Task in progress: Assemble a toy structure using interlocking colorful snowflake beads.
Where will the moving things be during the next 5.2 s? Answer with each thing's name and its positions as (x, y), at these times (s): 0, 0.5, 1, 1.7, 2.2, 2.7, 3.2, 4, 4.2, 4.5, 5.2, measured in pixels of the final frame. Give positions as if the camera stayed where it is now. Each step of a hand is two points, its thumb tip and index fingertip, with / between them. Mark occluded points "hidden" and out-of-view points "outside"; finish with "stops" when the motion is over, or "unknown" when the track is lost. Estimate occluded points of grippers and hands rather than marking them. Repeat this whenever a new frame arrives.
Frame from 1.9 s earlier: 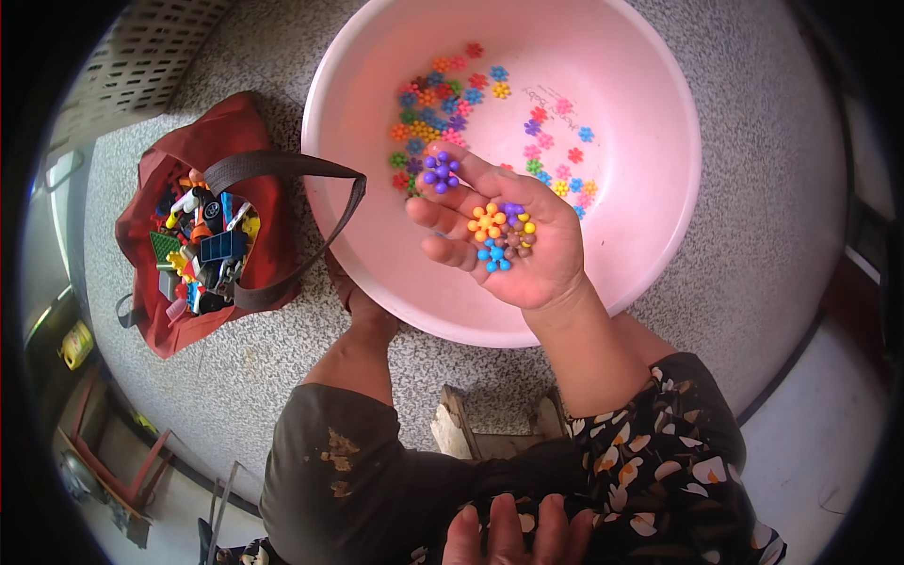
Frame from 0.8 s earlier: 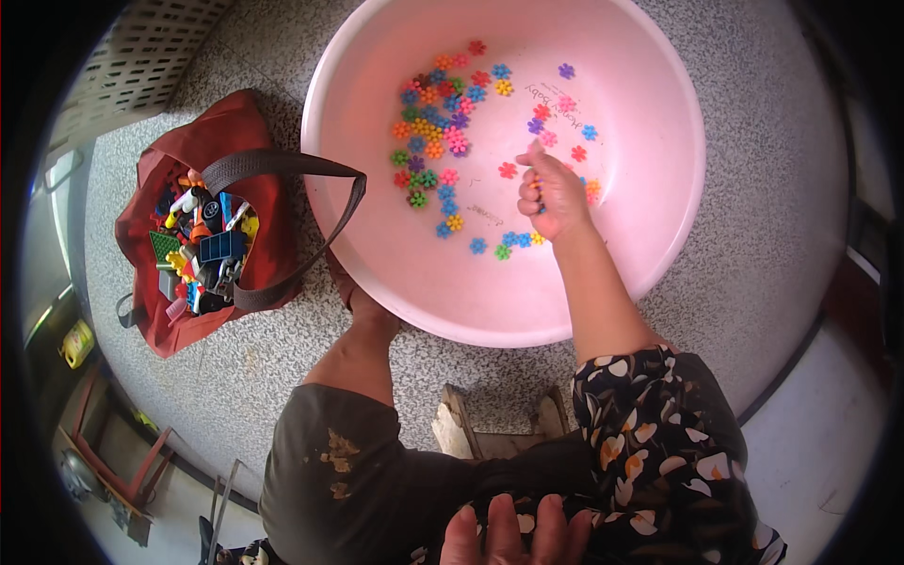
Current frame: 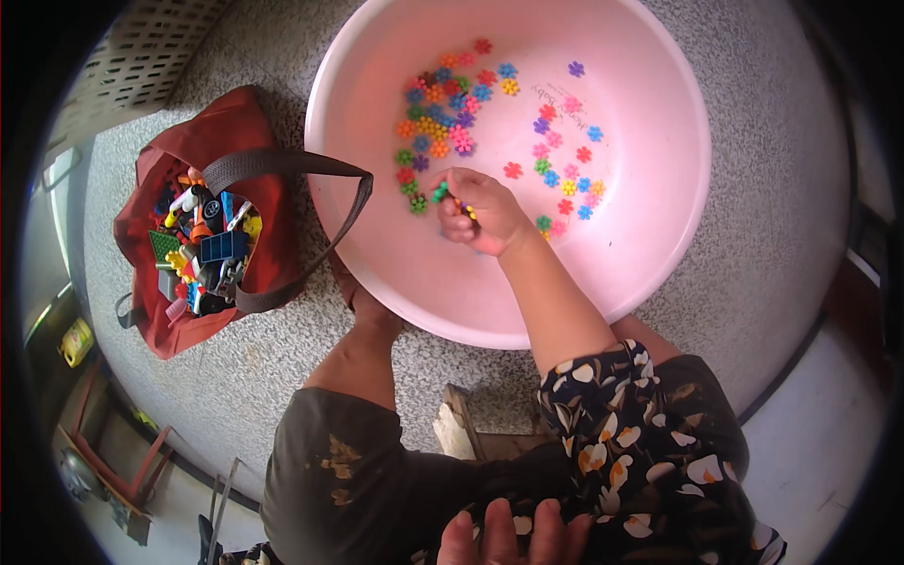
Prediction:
handful of colorful snowflake beads: (468, 215) (506, 228) (528, 246) (485, 232) (470, 227) (536, 240) (529, 232) (709, 464) (753, 560) outside outside
dark green snowflake bead: (441, 192) (462, 192) (469, 173) hidden hidden hidden (482, 207) (692, 538) outside outside outside
light green snowflake bead: (418, 203) (418, 203) (418, 203) (418, 203) (448, 217) (531, 286) (456, 182) hidden hidden hidden hidden
brown snowflake bead: hidden hidden hidden hidden hidden (507, 268) (453, 170) (612, 502) outside outside (761, 542)
purple snowflake bead: hidden (514, 212) (542, 226) hidden hidden (548, 234) (536, 215) (717, 454) (762, 555) outside (737, 557)
yellow snowflake bead: hidden (533, 227) (569, 245) hidden hidden hidden (553, 235) (724, 471) (762, 560) outside (744, 558)
right hand: (459, 178)/(443, 184) (529, 153)/(442, 154) (587, 143)/(467, 108) (456, 171)/(460, 161) (454, 210)/(450, 208) (545, 266)/(515, 244) (547, 159)/(476, 159) (781, 305)/(671, 479) (844, 460)/outside (811, 529)/outside (833, 485)/(772, 540)

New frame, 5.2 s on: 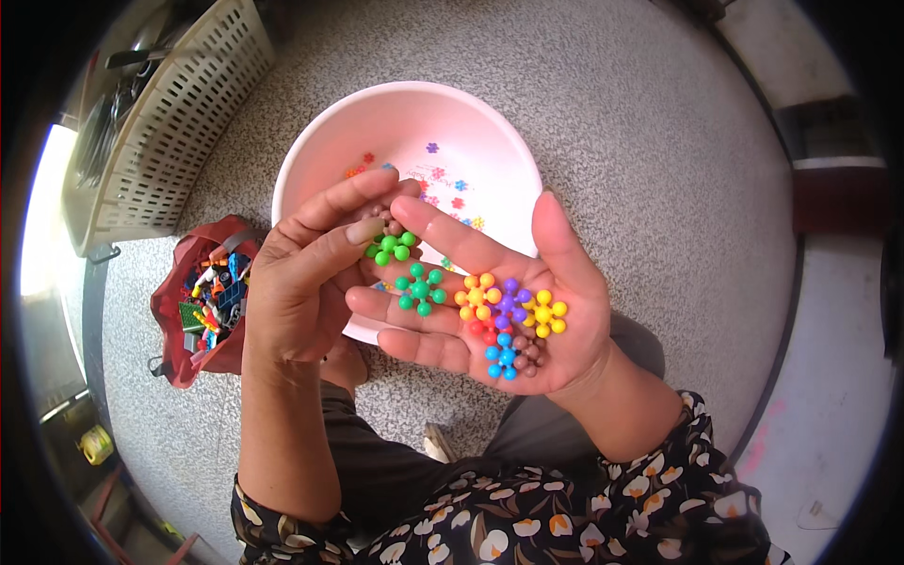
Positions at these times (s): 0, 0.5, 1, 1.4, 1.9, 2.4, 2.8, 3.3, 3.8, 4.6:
handful of colorful snowflake beads: (510, 322) (500, 303) (524, 318) (530, 315) (507, 327) (523, 326) (525, 314) (505, 237) (477, 238) (385, 215)
dark green snowflake bead: (420, 290) (436, 272) (443, 284) (455, 287) (441, 300) (452, 299) (459, 283) (476, 193) (452, 203) hidden
light green snowflake bead: (391, 247) (410, 244) (410, 248) (424, 250) (420, 282) (421, 281) (433, 267) (483, 176) (458, 192) hidden
brown snowflake bead: (386, 219) (357, 186) (356, 189) (333, 190) (404, 236) (401, 232) (382, 221) (422, 216) hidden hidden
purple snowflake bead: (510, 302) (506, 289) (527, 308) (530, 309) (510, 316) (526, 312) (527, 298) (513, 222) (485, 227) hidden
yellow snowflake bead: (545, 312) (528, 295) (558, 309) (560, 309) (541, 315) (556, 310) (558, 301) (536, 241) (502, 247) hidden
left hand: (364, 222)/(386, 174) (331, 193)/(353, 160) (330, 196)/(352, 162) (307, 199)/(325, 171) (362, 221)/(401, 207) (336, 205)/(398, 203) (318, 199)/(381, 196) (351, 194)/(432, 180) (353, 187)/(419, 166) (357, 174)/(388, 152)
right hand: (545, 191)/(400, 217) (544, 186)/(412, 209) (583, 187)/(413, 217) (588, 193)/(422, 229) (561, 209)/(414, 255) (581, 205)/(422, 239) (585, 199)/(438, 214) (576, 164)/(499, 146) (506, 179)/(461, 171) (341, 194)/(348, 142)

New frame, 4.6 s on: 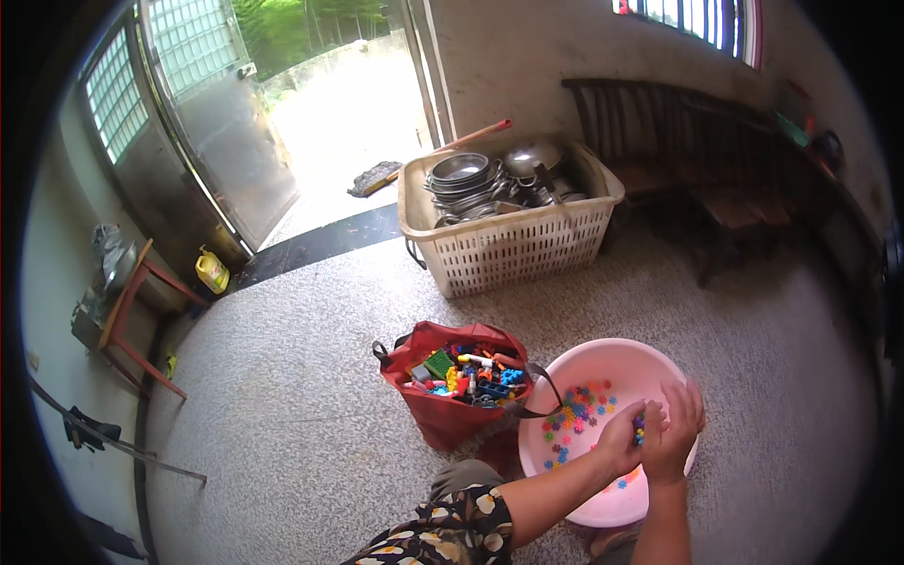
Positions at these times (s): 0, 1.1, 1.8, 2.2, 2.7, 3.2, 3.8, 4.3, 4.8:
handful of colorful snowflake beads: (640, 428) (621, 439) (615, 445) (623, 438) (626, 429) (634, 417) (633, 420) (624, 445) (627, 431)
dark green snowflake bead: hidden hidden (631, 425) (641, 414) (653, 412) (650, 414) (649, 418) (661, 411) (673, 406)
purple snowflake bead: hidden (633, 424) (662, 408) (679, 408) (674, 414) (664, 415) (661, 419) (670, 409) (683, 399)
left hand: (645, 401)/(661, 401) (626, 406)/(644, 415) (630, 413)/(640, 423) (634, 404)/(649, 411) (653, 417)/(659, 406) (653, 421)/(658, 407) (654, 424)/(659, 410) (656, 404)/(663, 405) (635, 400)/(649, 407)
right hand: (655, 408)/(668, 390) (648, 424)/(646, 422) (677, 409)/(670, 398) (689, 407)/(681, 402) (677, 417)/(675, 404) (669, 423)/(668, 409) (673, 428)/(669, 409) (669, 415)/(664, 400) (689, 403)/(676, 399)

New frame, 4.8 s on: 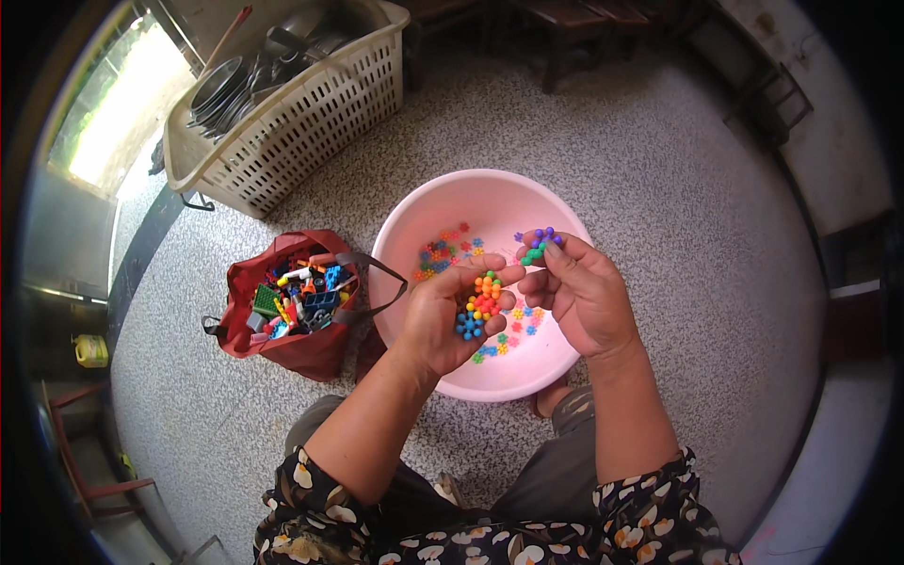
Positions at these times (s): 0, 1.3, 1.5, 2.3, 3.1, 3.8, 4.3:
handful of colorful snowflake beads: (479, 307) (458, 313) (457, 312) (462, 330) (467, 335) (465, 328) (460, 310)
dark green snowflake bead: (533, 254) (466, 275) (462, 273) (485, 289) (484, 287) (484, 285) (460, 272)
light green snowflake bead: (490, 277) (473, 287) (477, 281) (530, 263) (522, 277) (496, 251) (467, 242)
purple snowflake bead: (545, 239) (464, 254) (462, 253) (494, 272) (503, 287) (484, 266) (462, 257)
yellow snowflake bead: (477, 307) (458, 316) (459, 315) (466, 327) (468, 326) (469, 325) (464, 315)
left hand: (472, 261)/(498, 262) (447, 255)/(481, 262) (442, 251)/(481, 260) (467, 270)/(490, 271) (485, 291)/(505, 279) (467, 267)/(492, 270) (440, 255)/(481, 257)
right hand: (557, 243)/(534, 242) (491, 289)/(496, 271) (487, 297)/(495, 274) (536, 259)/(529, 243) (524, 293)/(516, 263) (526, 269)/(516, 251) (465, 329)/(470, 297)

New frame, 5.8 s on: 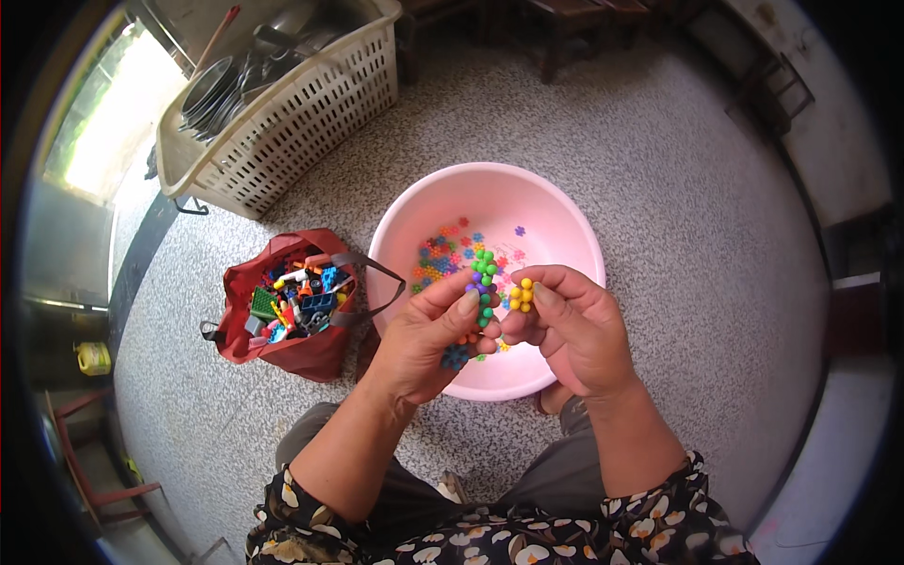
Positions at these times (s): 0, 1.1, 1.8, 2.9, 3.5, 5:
handful of colorful snowflake beads: (459, 350) (453, 319) (450, 313) (435, 308) (438, 320) (447, 359)
dark green snowflake bead: (484, 309) hidden (502, 329) (489, 316) (494, 333) (478, 351)
light green snowflake bead: (486, 267) (501, 279) (504, 281) (487, 266) (493, 282) (478, 305)
purple snowflake bead: (480, 285) (498, 300) (497, 297) (483, 283) (487, 303) (476, 333)
yellow snowflake bead: (521, 295) (519, 297) (514, 295) (499, 283) (513, 301) (489, 318)
left hand: (468, 297)/(484, 277) (502, 318)/(490, 264) (498, 314)/(491, 272) (484, 301)/(475, 258) (486, 326)/(477, 260) (465, 310)/(489, 305)
right hand: (545, 285)/(517, 277) (528, 308)/(527, 281) (534, 311)/(529, 295) (524, 296)/(514, 282) (529, 318)/(529, 307) (503, 330)/(503, 313)

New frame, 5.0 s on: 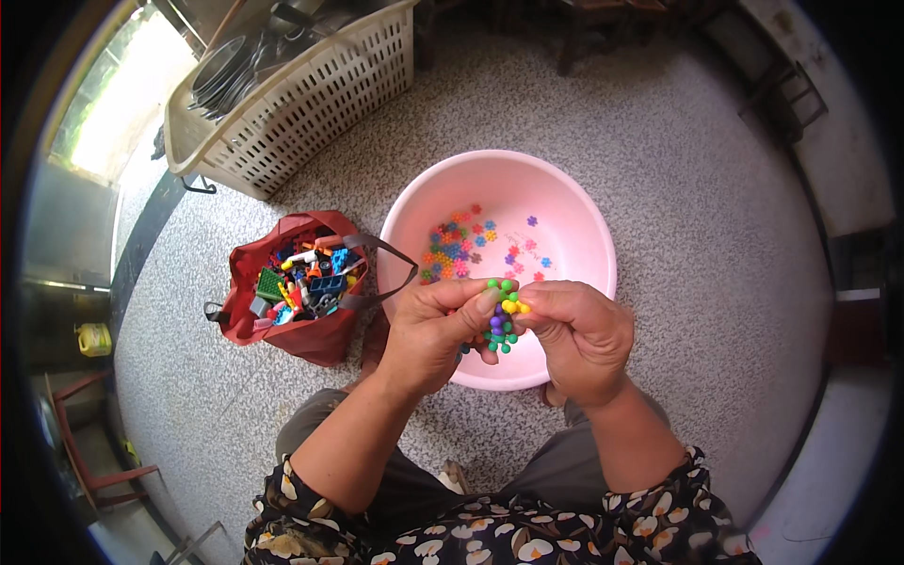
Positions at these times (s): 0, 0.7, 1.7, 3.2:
handful of colorful snowflake beads: (468, 345) (456, 348) hidden (470, 324)
dark green snowflake bead: (500, 338) (480, 338) (485, 354) (588, 305)
light green snowflake bead: (501, 290) (500, 283) (515, 305) (500, 296)
purple snowflake bead: (499, 319) (487, 312) (498, 333) (568, 293)
left hand: (490, 295)/(512, 291) (473, 277)/(505, 276) (500, 290)/(526, 286) (501, 302)/(513, 274)
right hand: (527, 317)/(528, 299) (521, 313)/(525, 299) (539, 305)/(540, 290) (567, 319)/(579, 272)

